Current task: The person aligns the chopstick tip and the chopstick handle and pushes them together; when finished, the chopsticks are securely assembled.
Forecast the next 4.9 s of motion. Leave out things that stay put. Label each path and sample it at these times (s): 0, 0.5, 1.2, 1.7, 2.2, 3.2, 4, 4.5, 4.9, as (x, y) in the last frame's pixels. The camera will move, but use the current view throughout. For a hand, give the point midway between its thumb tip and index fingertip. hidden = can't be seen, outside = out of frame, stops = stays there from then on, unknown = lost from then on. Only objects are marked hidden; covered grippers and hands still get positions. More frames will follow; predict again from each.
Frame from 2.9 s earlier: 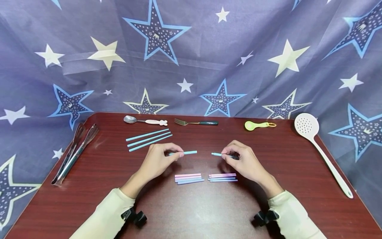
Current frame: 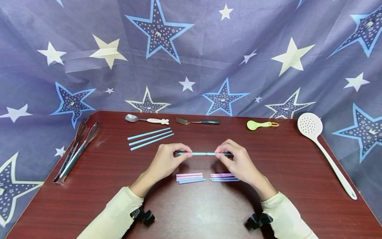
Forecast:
teal chopstick handle: (192, 154) (192, 154) (192, 156) (193, 157) (193, 158) (171, 154) (152, 148) (151, 148) (149, 148)
teal chopstick tip: (219, 154) (219, 154) (218, 156) (217, 157) (217, 157) (198, 151) (175, 142) (173, 141) (171, 141)
left hand: (189, 153) (190, 154) (191, 156) (192, 158) (192, 158) (168, 154) (149, 147) (148, 147) (145, 148)
right hand: (212, 154) (211, 155) (210, 156) (209, 157) (208, 157) (217, 155) (218, 172) (218, 175) (218, 175)

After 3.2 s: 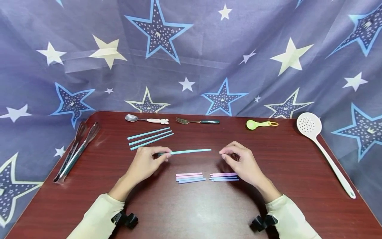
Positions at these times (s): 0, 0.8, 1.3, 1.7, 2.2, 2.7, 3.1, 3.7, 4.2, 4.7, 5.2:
teal chopstick handle: (171, 153) (152, 148) (150, 148) (149, 148) (146, 148) stops
teal chopstick tip: (198, 151) (174, 142) (173, 141) (170, 141) (167, 139) stops
left hand: (168, 153) (149, 146) (147, 147) (145, 148) (142, 148) (141, 148) (150, 148) (183, 170) (186, 174) stops
right hand: (217, 154) (217, 172) (218, 175) (218, 175) (218, 175) (219, 175) (219, 175) (219, 174) stops

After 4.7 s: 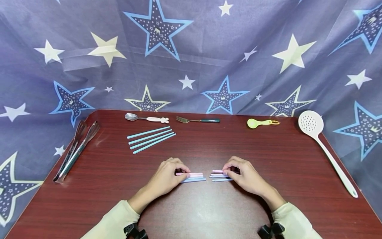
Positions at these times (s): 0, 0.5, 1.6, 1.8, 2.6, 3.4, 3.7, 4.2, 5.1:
pink chopstick handle: (189, 173) (189, 172) (186, 154) (187, 153) (188, 155) (190, 159) stops
pink chopstick tip: (225, 171) (225, 171) (225, 158) (224, 155) (222, 156) (219, 157) stops
left hand: (186, 174) (186, 173) (183, 154) (184, 153) (185, 155) (187, 158) (188, 158) (188, 159) (190, 161)
right hand: (219, 171) (219, 170) (220, 158) (219, 155) (217, 155) (213, 158) (213, 158) (213, 158) (210, 160)

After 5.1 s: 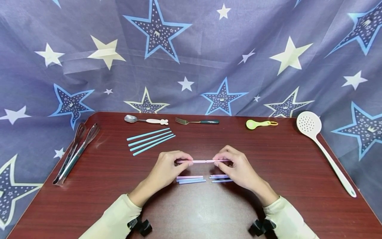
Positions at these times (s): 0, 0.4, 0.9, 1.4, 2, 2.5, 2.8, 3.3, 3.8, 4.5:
pink chopstick handle: (192, 161) (192, 162) (194, 161) (192, 165) (181, 160) (158, 153) (152, 153) (149, 154) stops
pink chopstick tip: (218, 161) (218, 161) (217, 161) (216, 164) (206, 159) (183, 147) (176, 145) (171, 144) stops
left hand: (190, 162) (190, 162) (191, 163) (189, 165) (167, 160) (150, 153) (145, 152) (143, 154) (140, 155) (157, 159)
right hand: (210, 161) (209, 162) (209, 162) (208, 165) (215, 160) (220, 166) (219, 171) (218, 175) stops

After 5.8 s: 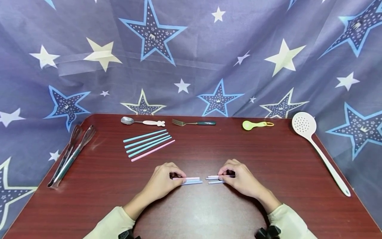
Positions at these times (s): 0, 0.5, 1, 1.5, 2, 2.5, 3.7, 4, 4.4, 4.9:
pink chopstick handle: (186, 179) (186, 177) (183, 167) (187, 158) (189, 157) (190, 157) (188, 156) (188, 154) (181, 157) (158, 157)
pink chopstick tip: (220, 176) (221, 175) (224, 168) (221, 156) (218, 156) (217, 157) (213, 156) (215, 154) (208, 157) (185, 152)
left hand: (182, 179) (182, 176) (179, 166) (182, 158) (184, 156) (186, 157) (185, 156) (183, 154) (173, 156) (152, 157)
right hand: (215, 176) (215, 175) (218, 168) (215, 156) (212, 156) (211, 157) (207, 156) (208, 155) (211, 157) (217, 168)

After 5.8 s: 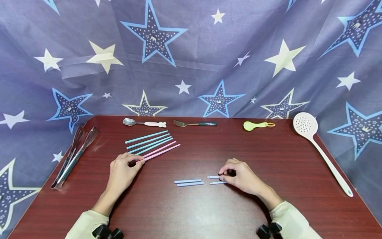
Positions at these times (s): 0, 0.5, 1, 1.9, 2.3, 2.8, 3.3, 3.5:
blue chopstick handle: (187, 181) (187, 181) (187, 181) (188, 181) (187, 178) (188, 178) (189, 174) (190, 170)
left hand: (141, 159) (140, 161) (141, 161) (183, 177) (183, 177) (183, 178) (184, 173) (185, 169)

